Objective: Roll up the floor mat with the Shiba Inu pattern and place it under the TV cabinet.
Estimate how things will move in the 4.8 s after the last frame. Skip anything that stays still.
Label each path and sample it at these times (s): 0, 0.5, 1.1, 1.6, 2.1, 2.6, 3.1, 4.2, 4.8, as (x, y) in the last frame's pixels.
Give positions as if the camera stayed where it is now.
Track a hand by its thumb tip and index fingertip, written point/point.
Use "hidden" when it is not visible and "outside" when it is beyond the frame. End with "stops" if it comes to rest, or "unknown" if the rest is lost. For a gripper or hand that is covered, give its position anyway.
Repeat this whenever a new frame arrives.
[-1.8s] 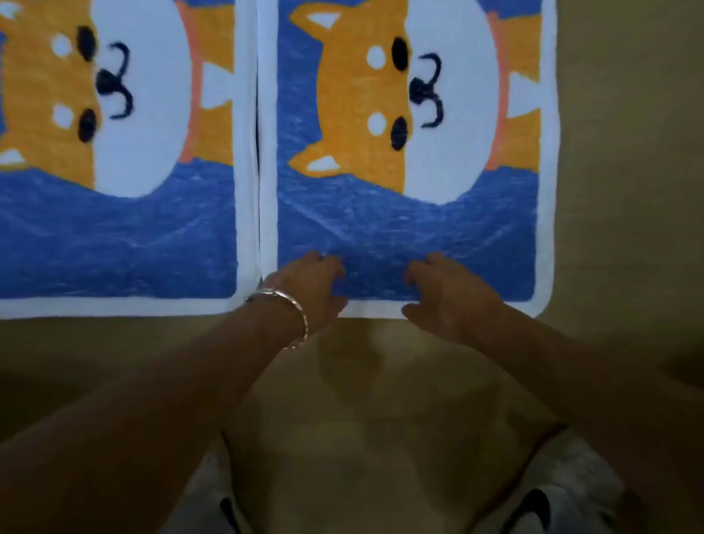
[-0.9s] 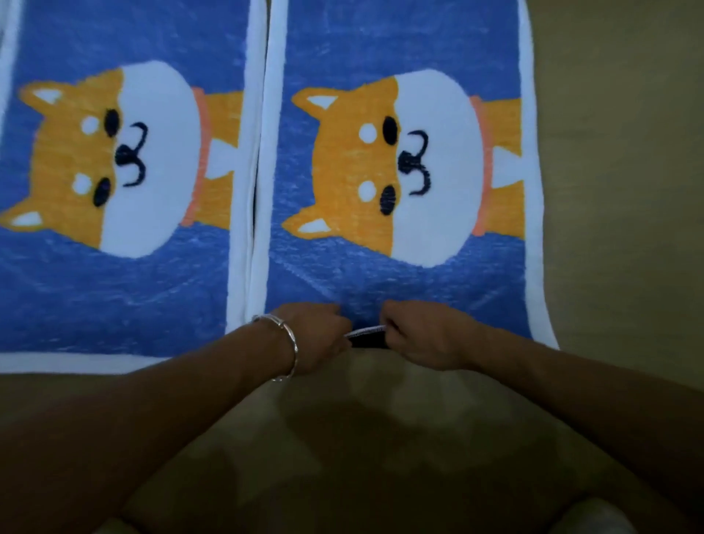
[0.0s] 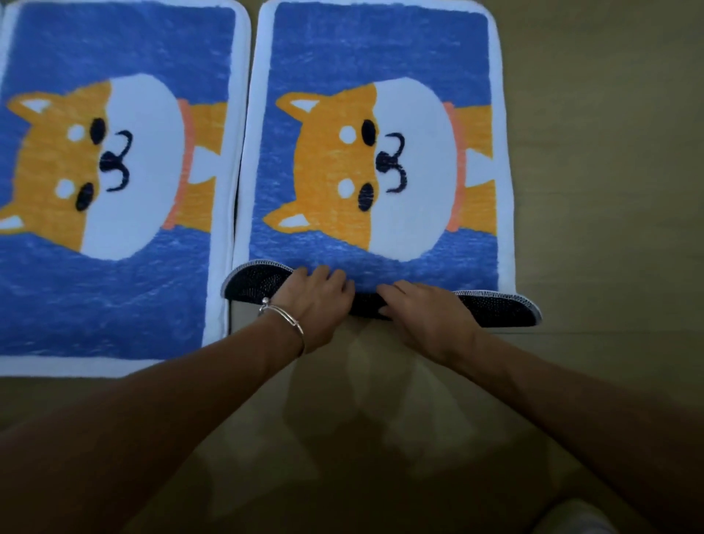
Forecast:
blue Shiba Inu floor mat: (380, 163) (379, 162) (378, 178) (378, 181) (380, 181) (378, 185) (376, 183) (378, 194) (378, 201)
left hand: (329, 312)/(339, 285) (352, 295)/(348, 273) (350, 306)/(355, 280) (353, 305)/(361, 278) (371, 299)/(366, 285) (357, 291)/(366, 270) (360, 290)/(368, 263) (334, 292)/(340, 259) (318, 297)/(341, 257)
right hand: (385, 312)/(392, 307) (398, 297)/(403, 283) (401, 320)/(409, 309) (407, 298)/(399, 283) (414, 300)/(407, 285) (412, 284)/(404, 268) (408, 279)/(393, 255) (409, 294)/(400, 254) (420, 309)/(419, 253)

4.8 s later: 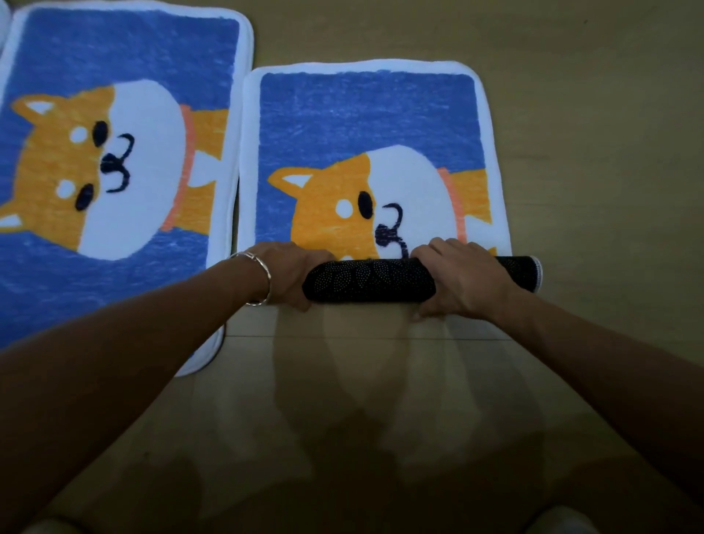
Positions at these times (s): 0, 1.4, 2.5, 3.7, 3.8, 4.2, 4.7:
blue Shiba Inu floor mat: (374, 209) (376, 217) (378, 220) (377, 231) (376, 231) (375, 239) (376, 246)
left hand: (313, 301)/(336, 262) (323, 306)/(345, 232) (332, 295)/(353, 227) (350, 290)/(362, 236) (350, 287)/(359, 244) (355, 295)/(365, 235) (357, 298)/(368, 226)
right hand: (413, 315)/(413, 260) (411, 292)/(402, 268) (408, 287)/(403, 252) (403, 297)/(391, 242) (406, 301)/(391, 230) (399, 296)/(389, 246) (394, 297)/(383, 245)

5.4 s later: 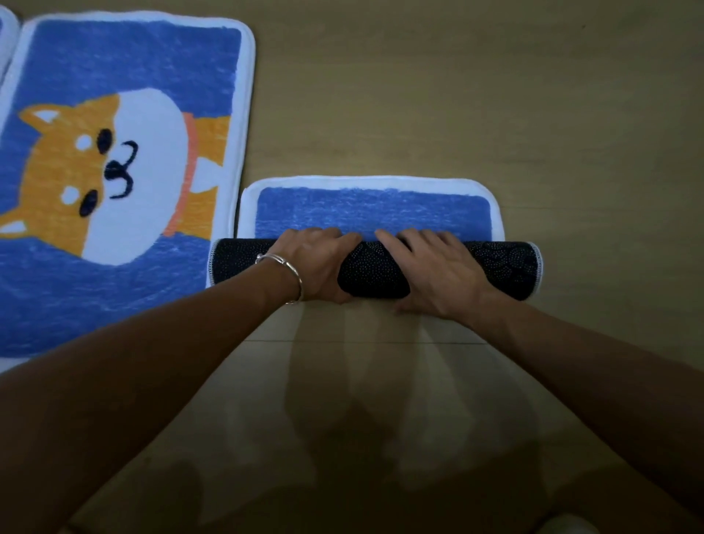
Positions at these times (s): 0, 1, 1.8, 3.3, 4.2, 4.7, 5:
blue Shiba Inu floor mat: (374, 253) (374, 279) (374, 283) (338, 261) hidden hidden hidden
left hand: (359, 289)/(362, 235) (351, 312)/(361, 262) (364, 322)/(364, 216) (328, 279)/(328, 226) unknown
right hand: (389, 304)/(377, 230) (390, 320)/(383, 255) (384, 327)/(379, 224) (356, 288)/(358, 226) unknown

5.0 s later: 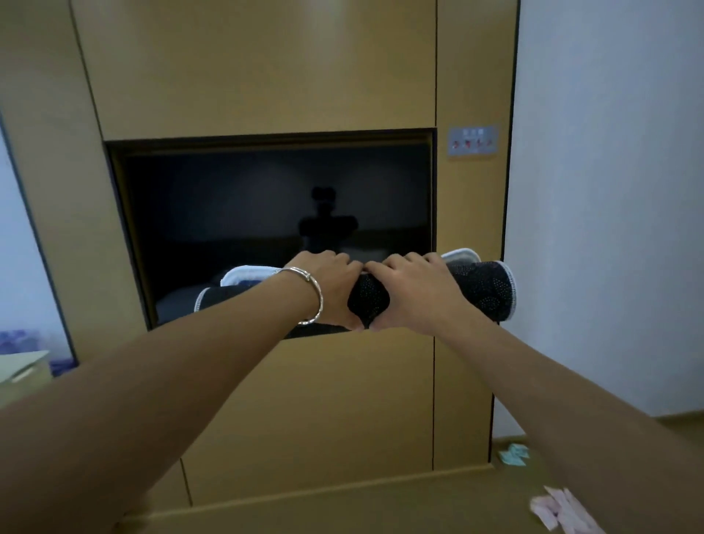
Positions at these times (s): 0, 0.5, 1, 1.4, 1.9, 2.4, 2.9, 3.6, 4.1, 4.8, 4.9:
blue Shiba Inu floor mat: (361, 297) (462, 281) (457, 268) (372, 272) (364, 268) (460, 254) (479, 260) (481, 264) (487, 314) (473, 453) (473, 469)
left hand: (368, 321)/(361, 273) (435, 273)/(385, 273) (437, 260)/(433, 283) (346, 300)/(363, 246) (357, 299)/(365, 259) (430, 282)/(433, 260) (450, 288)/(449, 268) (468, 290)/(465, 278) (475, 334)/(467, 324) (461, 454)/(458, 444) (461, 471)/(458, 459)
right hand: (364, 324)/(365, 268) (426, 339)/(436, 290) (464, 307)/(463, 259) (393, 304)/(395, 270) (405, 297)/(391, 264) (483, 283)/(469, 253) (499, 287)/(486, 262) (508, 288)/(498, 275) (507, 331)/(493, 320) (499, 461)/(489, 449) (499, 477)/(488, 464)

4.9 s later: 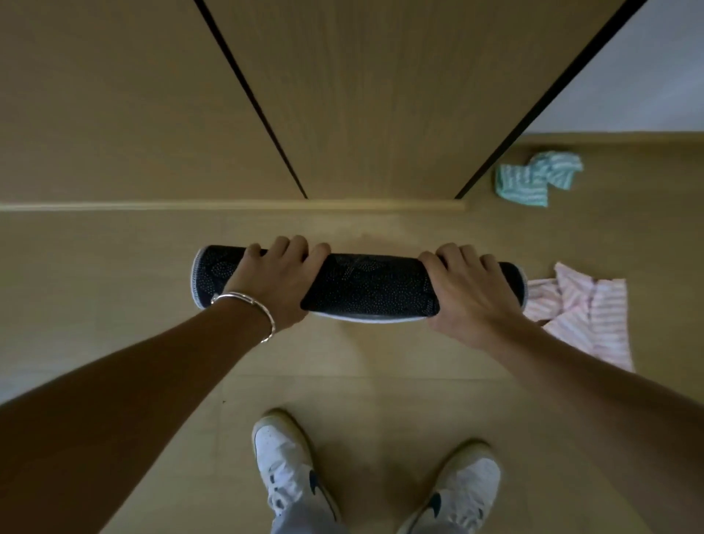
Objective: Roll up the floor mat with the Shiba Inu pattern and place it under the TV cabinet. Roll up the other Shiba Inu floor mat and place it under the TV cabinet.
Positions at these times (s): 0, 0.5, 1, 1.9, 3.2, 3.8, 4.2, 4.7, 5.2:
blue Shiba Inu floor mat: (359, 286) (357, 238) (362, 232) (346, 226) stops
left hand: (311, 289)/(322, 246) (314, 256)/(317, 218) (318, 253)/(330, 202) unknown
right hand: (433, 312)/(426, 264) (403, 256)/(401, 223) (390, 264)/(396, 215) unknown

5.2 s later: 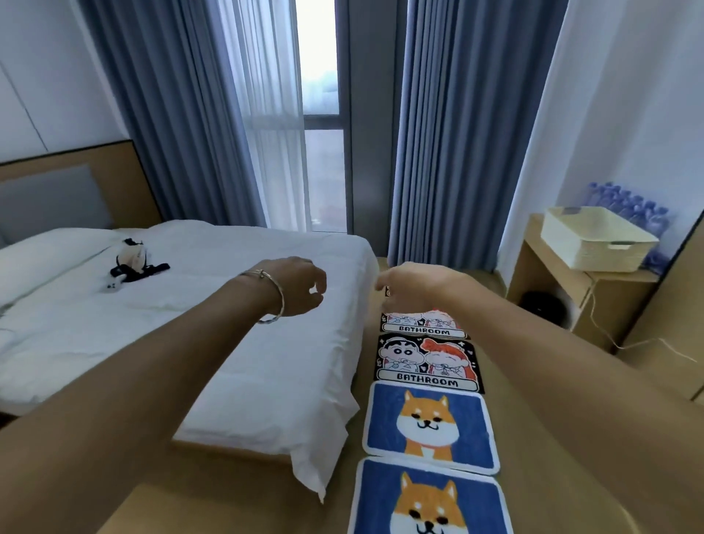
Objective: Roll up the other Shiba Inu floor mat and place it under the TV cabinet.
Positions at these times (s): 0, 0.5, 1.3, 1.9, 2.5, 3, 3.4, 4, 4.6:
blue Shiba Inu floor mat: (429, 509) (429, 509) (429, 509) (429, 509) (429, 509) (429, 509) (432, 529) outside outside
left hand: (326, 289)/(328, 285) (455, 244)/(459, 247) (504, 312)/(512, 320) (439, 371)/(450, 377) (393, 436)/(401, 445) (367, 495)/(377, 501) (354, 510)/(369, 510) outside outside
right hand: (379, 304)/(372, 285) (502, 262)/(507, 252) (543, 357)/(566, 365) (459, 416)/(472, 426) (389, 476)/(397, 483) (365, 531)/outside (353, 525)/(364, 526) outside outside

